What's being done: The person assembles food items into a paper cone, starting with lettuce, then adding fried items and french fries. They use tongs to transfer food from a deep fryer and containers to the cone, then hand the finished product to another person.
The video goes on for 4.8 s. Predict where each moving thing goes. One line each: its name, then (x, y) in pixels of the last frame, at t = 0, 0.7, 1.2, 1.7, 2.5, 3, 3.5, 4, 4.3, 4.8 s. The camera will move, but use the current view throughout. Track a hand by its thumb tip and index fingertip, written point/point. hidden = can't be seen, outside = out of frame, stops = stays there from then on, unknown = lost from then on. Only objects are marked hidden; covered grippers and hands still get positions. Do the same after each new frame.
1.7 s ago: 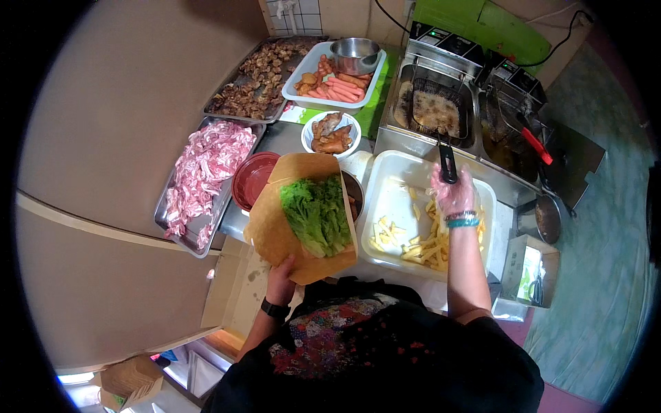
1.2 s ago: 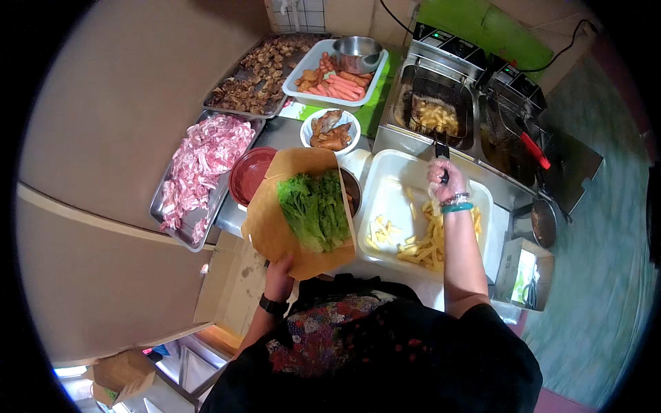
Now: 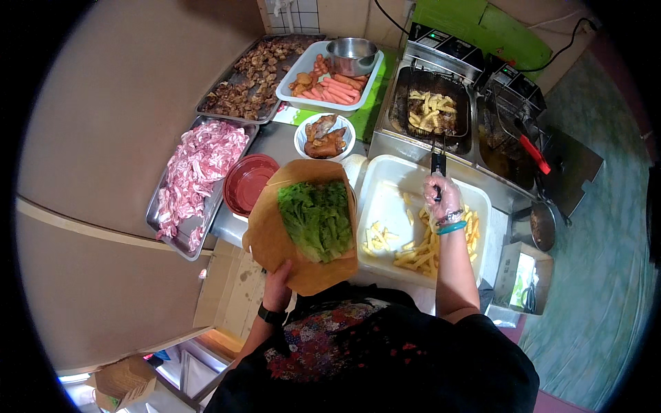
right hand: (434, 178)/(435, 180) (458, 180)/(440, 176) (392, 244)/(388, 236) (380, 253)/(380, 239) stops

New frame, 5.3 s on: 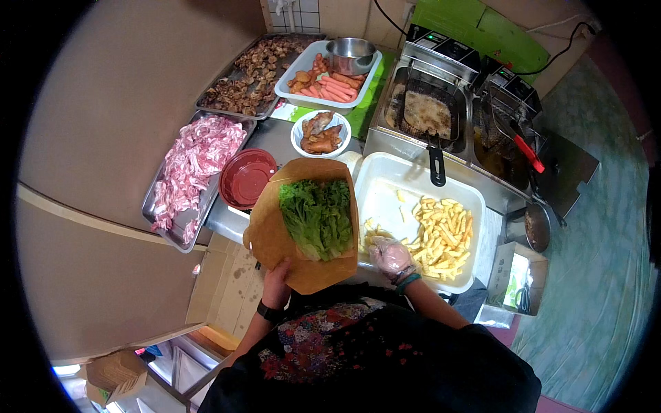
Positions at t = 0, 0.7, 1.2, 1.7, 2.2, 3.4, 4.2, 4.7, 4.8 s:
brown paper takeout box with lettuce: (308, 223) (309, 223) (308, 223) (308, 224) (283, 218) (270, 218) (260, 197) (304, 186) (303, 185)
left hand: (285, 260)/(288, 251) (286, 261)/(290, 251) (286, 260)/(289, 251) (287, 263)/(289, 251) (276, 263)/(278, 251) (268, 263)/(268, 251) (242, 239)/(252, 228) (264, 205)/(273, 207) (263, 203)/(272, 207)
right hand: (374, 248)/(373, 238) (374, 248)/(373, 238) (374, 249)/(371, 241) (375, 249)/(371, 240) (374, 248)/(373, 238) (376, 247)/(374, 239) (382, 243)/(380, 233) (520, 137)/(529, 141) (518, 142)/(526, 145)

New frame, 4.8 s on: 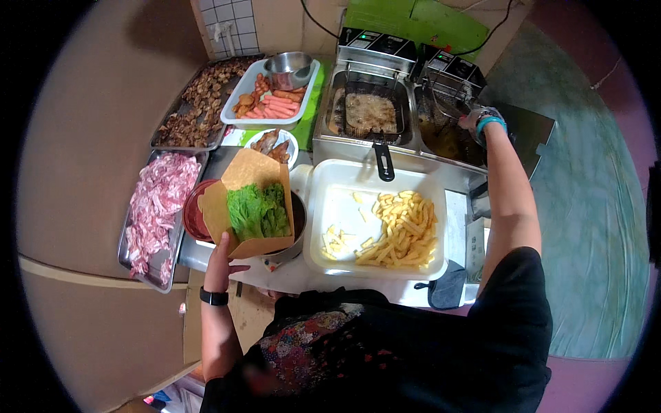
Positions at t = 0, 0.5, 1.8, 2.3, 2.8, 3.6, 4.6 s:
brown paper takeout box with lettuce: (253, 209) (253, 210) (264, 221) stops
metal tongs with red handle: (462, 114) (519, 144) hidden hidden hidden hidden hidden
left hand: (224, 233)/(234, 234) (212, 239)/(226, 235) (211, 340)/(206, 323) outside/(206, 403) outside outside outside
right hand: (463, 120)/(473, 122) (537, 189)/(536, 190) (293, 311)/(285, 302) (181, 396)/(187, 401) outside outside outside

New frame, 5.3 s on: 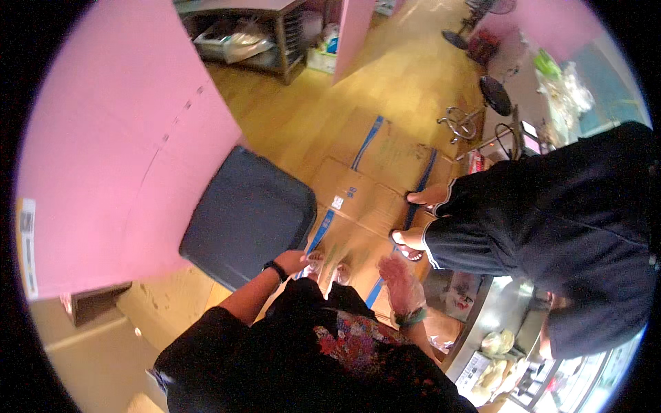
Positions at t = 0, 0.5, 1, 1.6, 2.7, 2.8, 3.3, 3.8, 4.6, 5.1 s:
left hand: (312, 261)/(307, 261) (306, 282)/(303, 266) (216, 332)/(216, 325) (155, 342)/(153, 336) (116, 283)/(117, 280) (115, 283)/(117, 280) (121, 276)/(122, 274) (121, 273)/(123, 270) (105, 257)/(107, 254) (99, 262)/(102, 260)
right hand: (395, 269)/(390, 260) (331, 265)/(310, 260) (202, 338)/(202, 333) (148, 340)/(146, 338) (108, 282)/(108, 280) (108, 282)/(108, 278) (111, 276)/(111, 274) (113, 272)/(115, 267) (98, 255)/(101, 250) (88, 254)/(93, 254)

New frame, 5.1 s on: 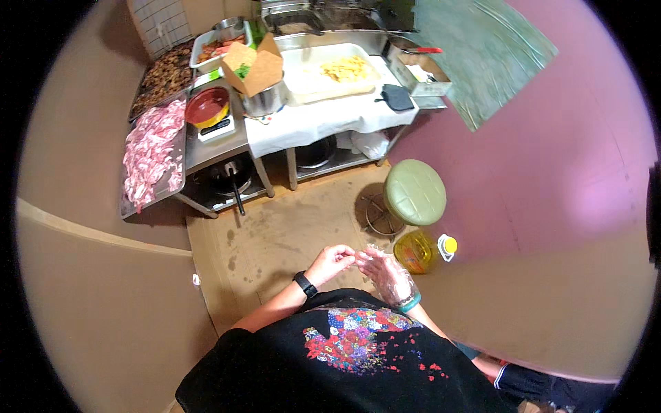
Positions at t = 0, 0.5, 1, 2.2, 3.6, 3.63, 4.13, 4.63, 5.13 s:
left hand: (353, 258)/(355, 257) (328, 213)/(332, 215) (314, 141)/(313, 142) (297, 127)/(295, 124) stops
right hand: (388, 257)/(369, 249) (390, 212)/(376, 210) (379, 129)/(370, 131) (313, 38)/(306, 42) (314, 36)/(309, 42) (313, 37)/(308, 43) (306, 36)/(303, 38) (302, 37)/(300, 38) (305, 40)/(301, 44)

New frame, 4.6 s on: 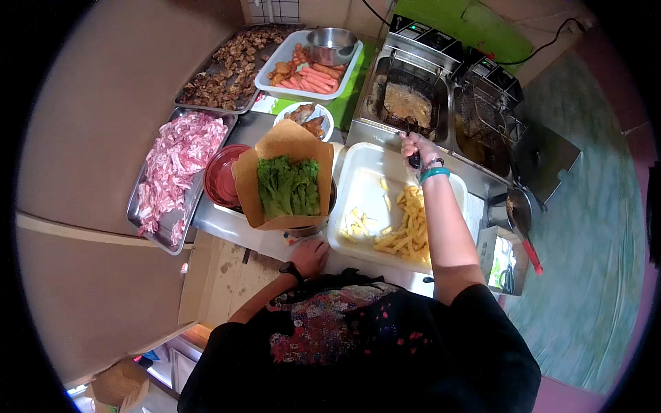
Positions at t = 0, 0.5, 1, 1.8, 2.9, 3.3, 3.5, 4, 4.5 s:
right hand: (408, 137)/(404, 137) (410, 140)/(402, 144) (427, 159)/(418, 161) (392, 249)/(393, 239) stops

